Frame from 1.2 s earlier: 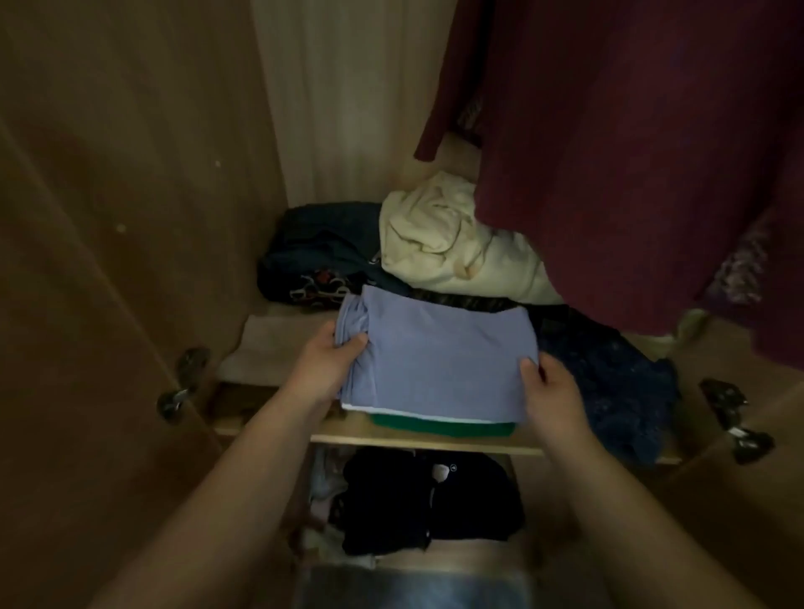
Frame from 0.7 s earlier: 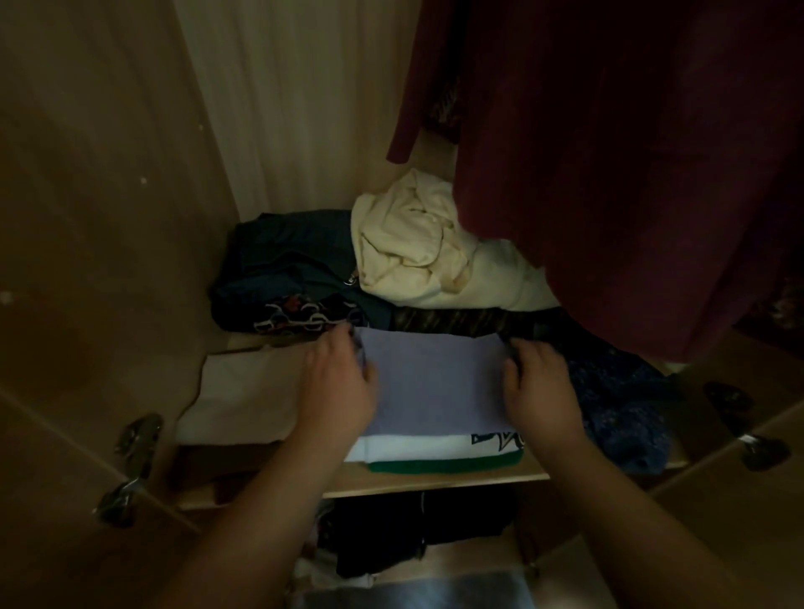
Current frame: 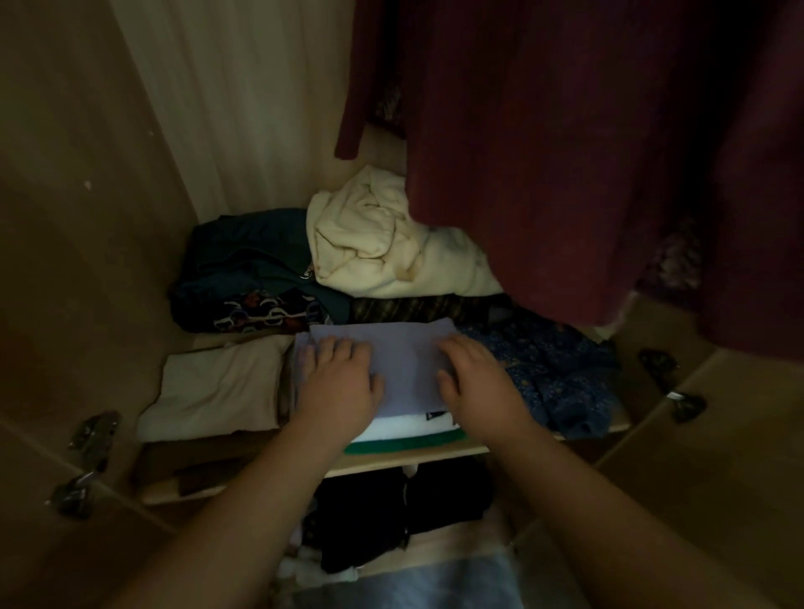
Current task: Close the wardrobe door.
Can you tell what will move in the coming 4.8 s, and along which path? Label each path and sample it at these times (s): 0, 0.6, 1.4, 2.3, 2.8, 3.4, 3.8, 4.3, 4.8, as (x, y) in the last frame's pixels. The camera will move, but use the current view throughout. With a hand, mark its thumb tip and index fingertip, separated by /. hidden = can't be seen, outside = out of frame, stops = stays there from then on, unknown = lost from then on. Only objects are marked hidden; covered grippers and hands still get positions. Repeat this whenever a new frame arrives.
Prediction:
wooden wardrobe door: (729, 483) (729, 483) outside (616, 304) outside stops
wooden wardrobe door: (38, 540) (38, 540) (38, 540) (38, 540) (38, 540) outside outside (166, 414) (184, 252)
left hand: (376, 375)/(363, 350) outside outside (422, 483)/(417, 430) outside unknown
right hand: (443, 372)/(441, 345) outside outside (470, 437)/(473, 422) outside/(449, 601) outside unknown

